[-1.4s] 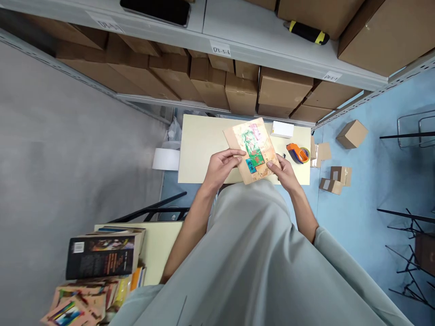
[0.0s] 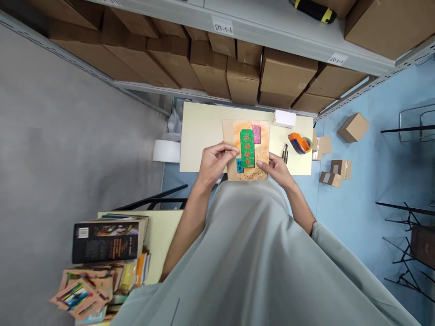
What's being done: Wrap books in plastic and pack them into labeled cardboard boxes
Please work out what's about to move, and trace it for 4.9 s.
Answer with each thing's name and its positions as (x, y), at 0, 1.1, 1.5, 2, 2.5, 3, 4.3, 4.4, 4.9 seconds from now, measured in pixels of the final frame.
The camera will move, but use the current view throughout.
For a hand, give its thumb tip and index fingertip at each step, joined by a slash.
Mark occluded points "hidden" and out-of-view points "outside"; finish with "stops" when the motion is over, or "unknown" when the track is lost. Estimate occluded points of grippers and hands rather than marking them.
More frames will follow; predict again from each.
tan book with green title panel: (246, 150) (225, 130) (228, 127) (224, 127) (225, 128) (225, 128) (227, 128) (228, 128) (231, 129)
left hand: (237, 151)/(237, 154) (214, 130)/(216, 132) (218, 125)/(219, 129) (215, 123)/(218, 128) (215, 128)/(218, 129) (218, 125)/(218, 129) (217, 129)/(216, 131) (215, 130)/(214, 132) (208, 129)/(208, 135)
right hand: (256, 163)/(251, 156) (231, 142)/(232, 138) (235, 138)/(235, 136) (232, 136)/(231, 134) (232, 138)/(232, 135) (232, 139)/(232, 137) (236, 140)/(233, 137) (236, 140)/(234, 137) (240, 141)/(237, 137)

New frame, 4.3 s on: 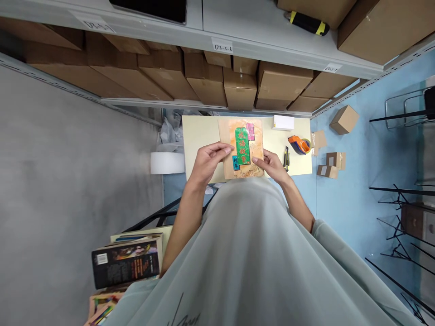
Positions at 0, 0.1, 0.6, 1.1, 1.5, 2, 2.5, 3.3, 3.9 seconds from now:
tan book with green title panel: (241, 148) (242, 148) (245, 149) (243, 147) (241, 147) (242, 144) (237, 134) (239, 144) (237, 141)
left hand: (233, 151)/(230, 151) (232, 152)/(229, 153) (226, 153)/(223, 155) (225, 150)/(223, 149) (223, 150)/(222, 153) (223, 146)/(224, 148) (239, 143)/(237, 140) (227, 145)/(230, 144) (230, 147)/(230, 141)
right hand: (252, 160)/(245, 153) (253, 160)/(246, 153) (256, 161)/(249, 153) (252, 155)/(251, 150) (251, 155)/(250, 151) (254, 150)/(250, 148) (234, 161)/(234, 148) (254, 150)/(254, 145) (246, 153)/(248, 143)

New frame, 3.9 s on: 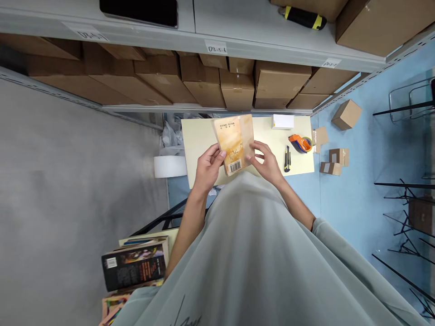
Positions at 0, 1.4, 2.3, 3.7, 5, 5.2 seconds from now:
tan book with green title panel: (235, 144) (247, 156) (249, 154) (197, 133) stops
translucent plastic wrap sheet: hidden hidden hidden (166, 158) (211, 167) (224, 163)
left hand: (227, 151)/(229, 145) (234, 172)/(229, 160) (237, 158)/(234, 160) (184, 143)/(185, 139) (194, 175)/(195, 175) (208, 169)/(209, 170)
right hand: (245, 156)/(247, 146) (253, 164)/(248, 156) (261, 155)/(256, 155) unknown

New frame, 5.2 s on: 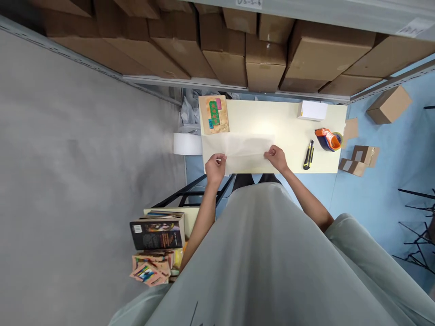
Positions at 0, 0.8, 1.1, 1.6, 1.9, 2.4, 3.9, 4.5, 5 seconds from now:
translucent plastic wrap sheet: (241, 152) (258, 151) (248, 149) (234, 152) (232, 153) (237, 151) (251, 150) (237, 153) (234, 153)
left hand: (223, 157)/(224, 157) (262, 154)/(263, 151) (242, 152)/(242, 149) (209, 151)/(205, 148) (204, 149)/(204, 148) (203, 153)/(205, 153) (223, 152)/(217, 145) (197, 142)/(199, 140) unknown
right hand: (266, 154)/(271, 154) (295, 150)/(297, 147) (278, 147)/(280, 144) (262, 148)/(264, 145) (262, 150)/(262, 148) (269, 151)/(269, 151) (287, 163)/(286, 157) (273, 163)/(278, 156) (267, 167)/(274, 159)

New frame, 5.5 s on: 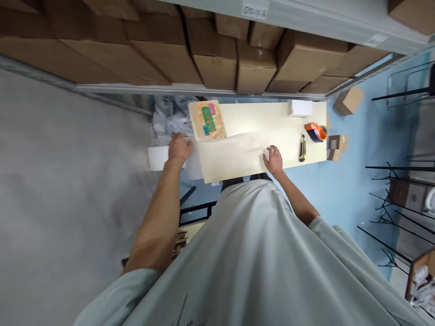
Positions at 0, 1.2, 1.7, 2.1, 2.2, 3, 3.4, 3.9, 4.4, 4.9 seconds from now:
tan book with green title panel: (207, 120) (207, 120) (208, 120) (209, 120) (212, 117) (288, 143) (286, 142) stops
translucent plastic wrap sheet: (228, 156) (248, 152) stops
left hand: (193, 143)/(189, 135) (255, 161)/(253, 152) (203, 134)/(200, 127) (205, 127)/(202, 125) (207, 122)/(203, 120) (272, 158)/(272, 149) (264, 161)/(267, 150) (268, 160)/(267, 150) (278, 156)/(275, 148) (286, 154)/(282, 148)
right hand: (265, 154)/(267, 149) (290, 143)/(289, 139) (226, 128)/(228, 127) unknown

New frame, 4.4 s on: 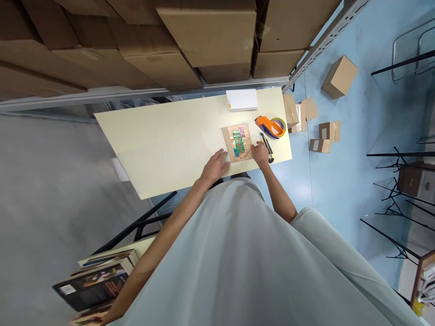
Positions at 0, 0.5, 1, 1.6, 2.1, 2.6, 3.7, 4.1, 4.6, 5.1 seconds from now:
tan book with green title panel: (238, 143) (238, 143) (238, 143) (215, 148) (211, 150) (208, 151) (181, 159) (180, 160) (194, 159) (166, 165)
translucent plastic wrap sheet: (187, 160) (186, 160) (188, 160) (177, 165) (180, 163) (177, 164) (162, 169) (162, 168) (167, 167) (154, 171)
left hand: (226, 163)/(226, 153) (236, 160)/(235, 152) (236, 161)/(236, 153) (210, 154)/(215, 150) (203, 154)/(205, 155) (200, 153)/(202, 154) (171, 163)/(175, 159) (176, 168)/(176, 160) (194, 166)/(195, 160) (160, 165)/(169, 161)
right hand: (252, 146)/(254, 143) (251, 145)/(251, 145) (248, 147)/(250, 147) (214, 156)/(217, 155) (226, 152)/(230, 148) (220, 151)/(226, 149) (196, 159)/(199, 155) (190, 160)/(197, 158) (203, 159)/(210, 159) (163, 172)/(170, 170)

